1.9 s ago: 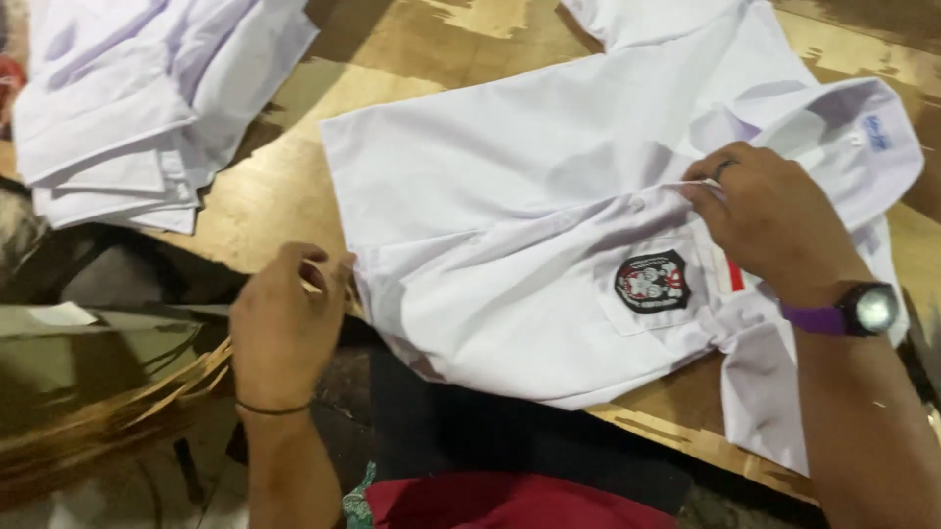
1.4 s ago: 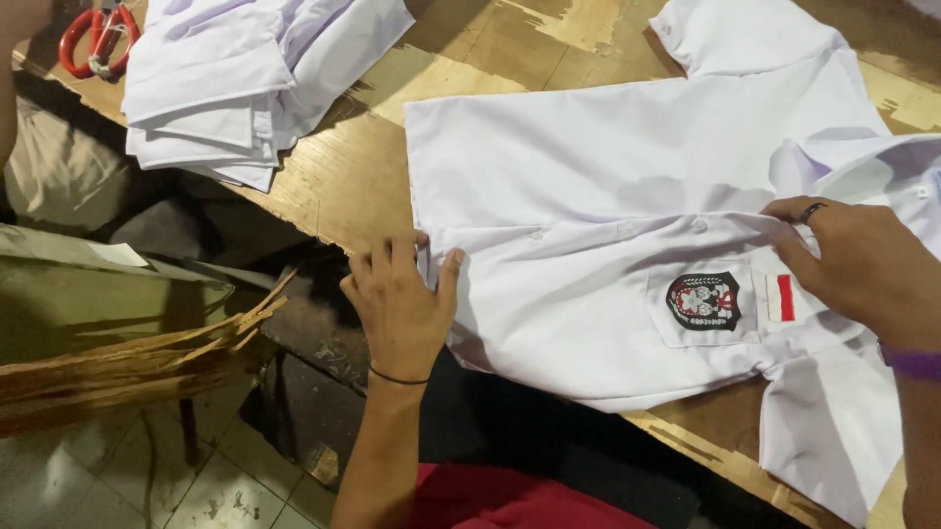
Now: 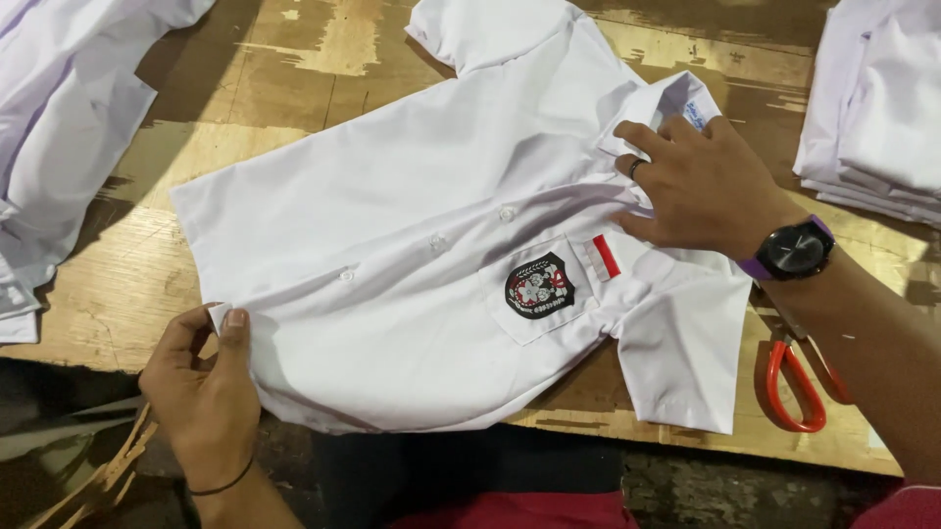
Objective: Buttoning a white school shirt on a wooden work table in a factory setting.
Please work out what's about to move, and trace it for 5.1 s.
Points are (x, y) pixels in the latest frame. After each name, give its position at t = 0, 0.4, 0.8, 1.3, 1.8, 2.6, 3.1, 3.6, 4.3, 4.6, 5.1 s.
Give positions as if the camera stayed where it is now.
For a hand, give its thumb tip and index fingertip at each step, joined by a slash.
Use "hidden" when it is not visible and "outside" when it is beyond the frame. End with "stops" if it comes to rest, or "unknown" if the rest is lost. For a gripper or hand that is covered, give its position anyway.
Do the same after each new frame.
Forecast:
white school shirt with pocket badge: (463, 232) (463, 236) (456, 235) (457, 231) (456, 230) (459, 242) (456, 251) (461, 247) (459, 250) (455, 254) (454, 257)
left hand: (238, 312)/(226, 309) (245, 312)/(231, 303) (236, 313)/(210, 294) (242, 343)/(222, 319) (251, 330)/(227, 303) (231, 306)/(206, 260) (166, 244)/(171, 217) (200, 191)/(196, 157) (269, 335)/(253, 272) (268, 350)/(268, 311) (209, 347)/(211, 354)
right hand: (612, 221)/(637, 168) (618, 169)/(633, 157) (620, 176)/(627, 154) (641, 129)/(647, 116) (566, 205)/(562, 175) (592, 229)/(617, 222) (584, 248)/(595, 206) (608, 265)/(626, 233) (620, 264)/(644, 245) (624, 262)/(643, 231) (636, 258)/(642, 227)

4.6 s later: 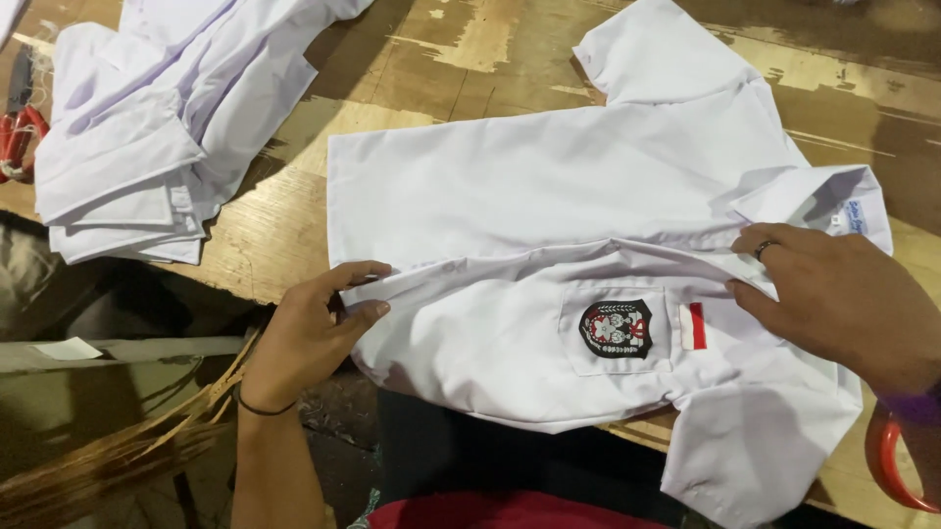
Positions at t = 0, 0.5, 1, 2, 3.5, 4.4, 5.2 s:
left hand: (385, 308)/(389, 274) (341, 294)/(339, 302) (361, 261)/(348, 265) (624, 254)/(640, 231) (683, 218)/(690, 219) (685, 234)/(691, 228) (683, 229)/(696, 223)
right hand: (736, 289)/(762, 260) (751, 286)/(761, 256) (734, 268)/(747, 239) (698, 291)/(698, 276) (696, 231)/(699, 226) (694, 238)/(696, 232) (701, 242)/(704, 231)

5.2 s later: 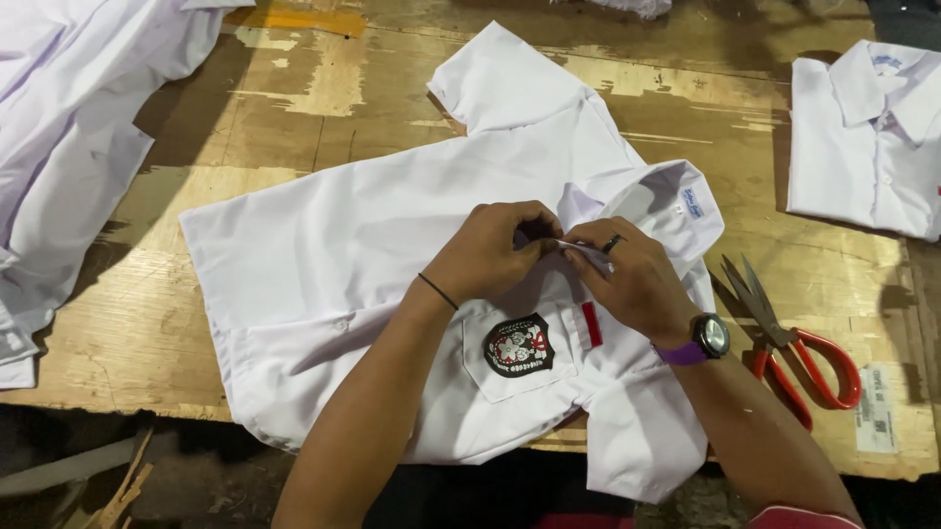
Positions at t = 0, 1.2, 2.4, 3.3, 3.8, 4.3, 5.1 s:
left hand: (548, 242)/(559, 235) (553, 246)/(565, 241) (549, 250)/(561, 243) (547, 243)/(560, 245) (543, 242)/(556, 248) (540, 245)/(552, 252) (545, 265)/(552, 247)

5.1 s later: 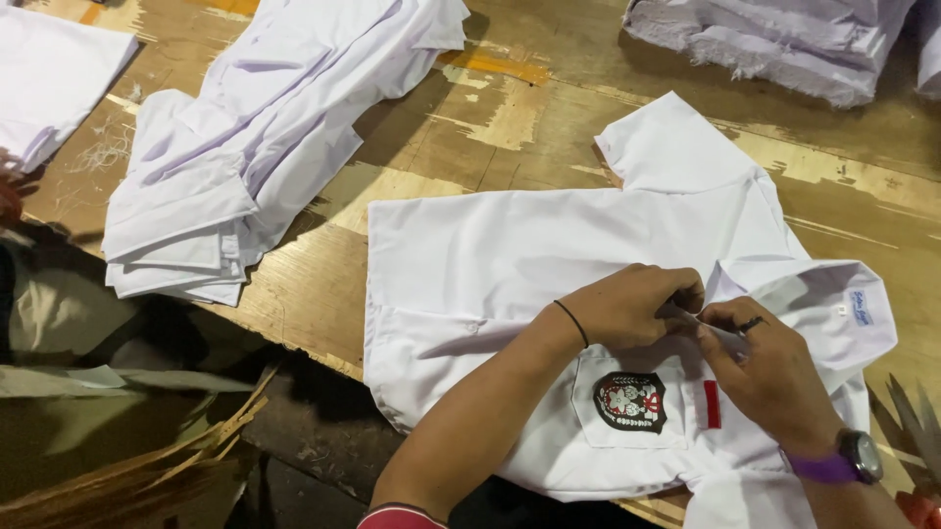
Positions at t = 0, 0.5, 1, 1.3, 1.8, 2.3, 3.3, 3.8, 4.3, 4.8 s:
left hand: (678, 329)/(689, 313) (651, 323)/(687, 310) (654, 323)/(686, 312) (652, 324)/(686, 311) (674, 333)/(695, 309) (672, 324)/(695, 313) (696, 353)/(739, 313) (705, 355)/(747, 312) (362, 308)/(343, 276) (413, 329)/(387, 327)
right hand: (702, 336)/(705, 321) (709, 325)/(699, 331) (715, 324)/(702, 318) (716, 323)/(699, 314) (716, 338)/(714, 303) (718, 349)/(726, 315) (768, 380)/(771, 351) (773, 342)/(769, 311) (752, 341)/(760, 309) (765, 311)/(777, 294)

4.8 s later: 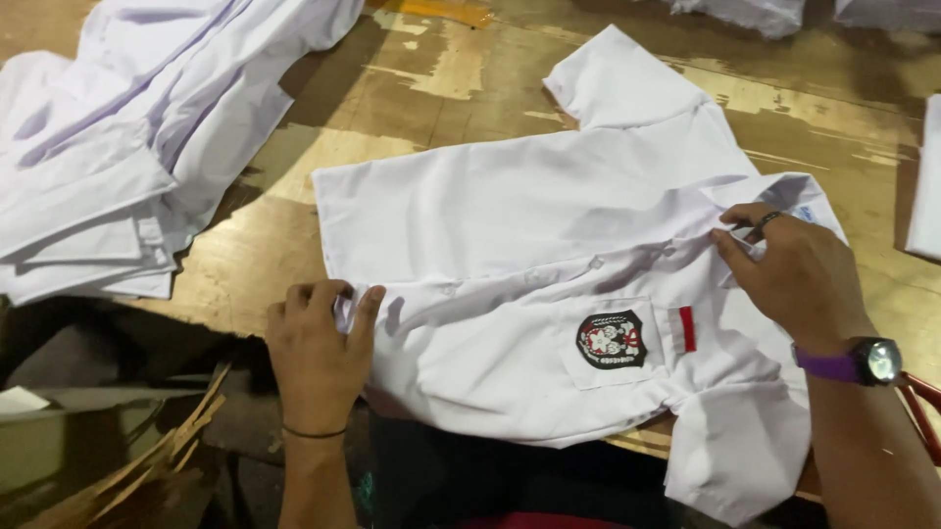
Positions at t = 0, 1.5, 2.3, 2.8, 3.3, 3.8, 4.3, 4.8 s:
left hand: (380, 294)/(349, 296) (385, 312)/(364, 310) (389, 335)/(376, 316) (368, 315)/(359, 305) (369, 320)/(364, 305) (351, 297)/(359, 292) (348, 293)/(340, 299) (309, 298)/(319, 289)
right hand: (722, 235)/(730, 218) (704, 258)/(748, 219) (443, 316)/(440, 279) (455, 295)/(466, 279) (523, 279)/(525, 263) (717, 245)/(744, 196) (721, 204)/(741, 203) (764, 207)/(778, 201)

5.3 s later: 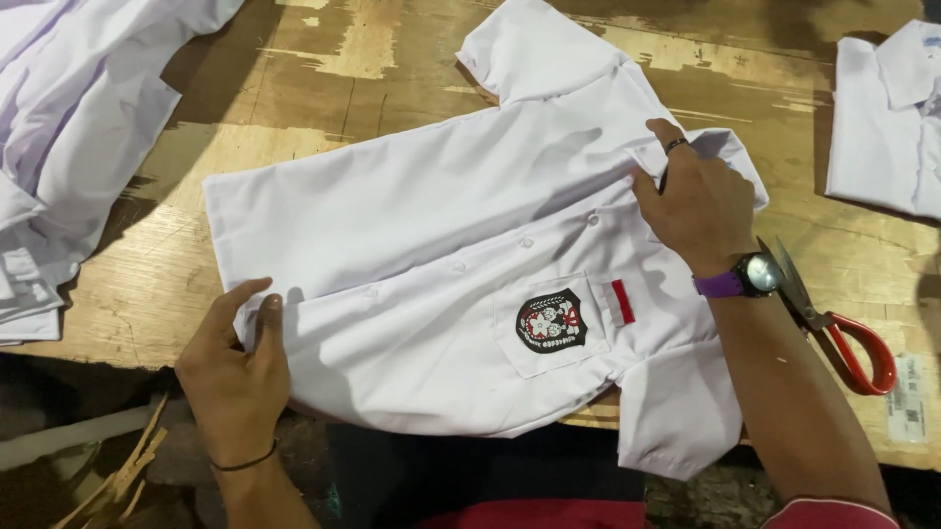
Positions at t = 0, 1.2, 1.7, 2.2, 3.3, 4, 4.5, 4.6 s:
left hand: (269, 301)/(268, 287) (570, 225)/(566, 222) (577, 210)/(577, 218) (570, 201)/(567, 229) (571, 223)/(579, 226) (555, 182)/(553, 170) (226, 337)/(197, 336) (227, 356)/(206, 368)
right hand: (640, 170)/(660, 125) (599, 237)/(604, 222) (596, 223)/(600, 215) (601, 229)/(603, 203) (599, 231)/(603, 218) (625, 225)/(629, 185) (622, 211)/(626, 176) (619, 210)/(637, 185)

